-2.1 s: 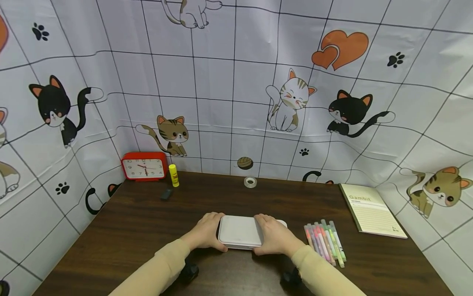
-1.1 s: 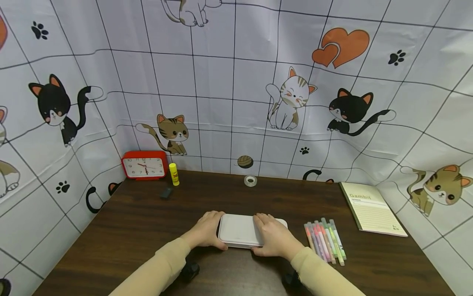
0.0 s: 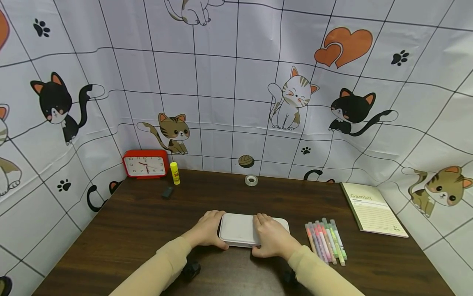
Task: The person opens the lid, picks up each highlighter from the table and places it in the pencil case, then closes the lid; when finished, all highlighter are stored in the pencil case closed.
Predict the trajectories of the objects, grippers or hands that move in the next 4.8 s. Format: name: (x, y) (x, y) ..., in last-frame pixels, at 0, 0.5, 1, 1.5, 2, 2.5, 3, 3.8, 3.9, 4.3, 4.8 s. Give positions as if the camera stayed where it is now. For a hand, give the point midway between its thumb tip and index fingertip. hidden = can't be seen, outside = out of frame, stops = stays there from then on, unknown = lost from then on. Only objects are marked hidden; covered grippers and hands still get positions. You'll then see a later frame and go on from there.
right hand: (251, 230) (251, 231) (250, 234) (250, 238) (248, 236) (251, 239) (253, 240) (251, 229) stops

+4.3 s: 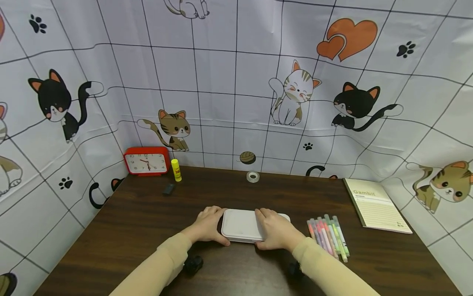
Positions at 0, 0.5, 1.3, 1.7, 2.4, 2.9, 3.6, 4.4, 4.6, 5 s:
right hand: (253, 225) (253, 225) (254, 227) (254, 232) (253, 235) (247, 232) (252, 234) (255, 227) (256, 229) (254, 233)

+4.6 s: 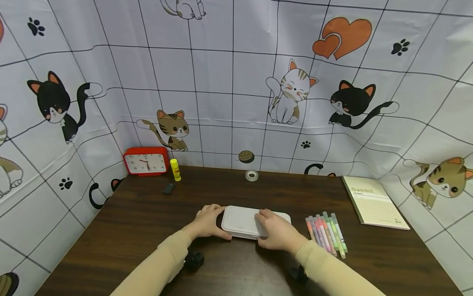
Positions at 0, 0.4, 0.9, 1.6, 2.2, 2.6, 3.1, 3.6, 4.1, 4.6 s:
right hand: (254, 227) (252, 231) (249, 229) (250, 225) (255, 223) (258, 219) (271, 207) (279, 197) (283, 189) (283, 187)

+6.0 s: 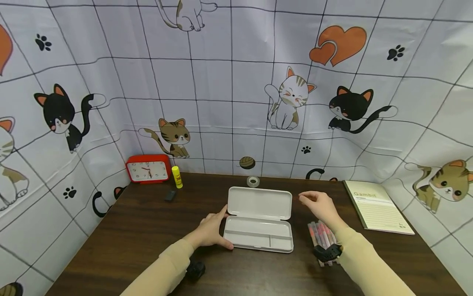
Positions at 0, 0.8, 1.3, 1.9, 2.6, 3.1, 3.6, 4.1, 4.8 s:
green highlighter with grey cap: hidden (343, 237) (345, 237) (349, 234) (311, 222) (278, 221) (261, 221) (255, 223) (260, 224)
right hand: (296, 195) (339, 235) (342, 235) (345, 233) (310, 224) (277, 221) (262, 221) (257, 223) (260, 218)

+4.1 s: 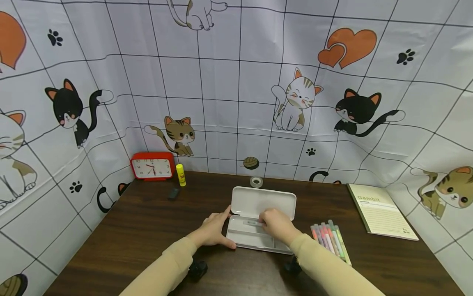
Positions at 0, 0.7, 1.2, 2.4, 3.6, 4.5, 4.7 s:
yellow highlighter: (341, 243) (341, 243) hidden (345, 245) (342, 231) (298, 219) (282, 221)
right hand: (260, 224) (264, 218) (286, 218) (340, 240) (339, 233) (292, 220) (279, 221)

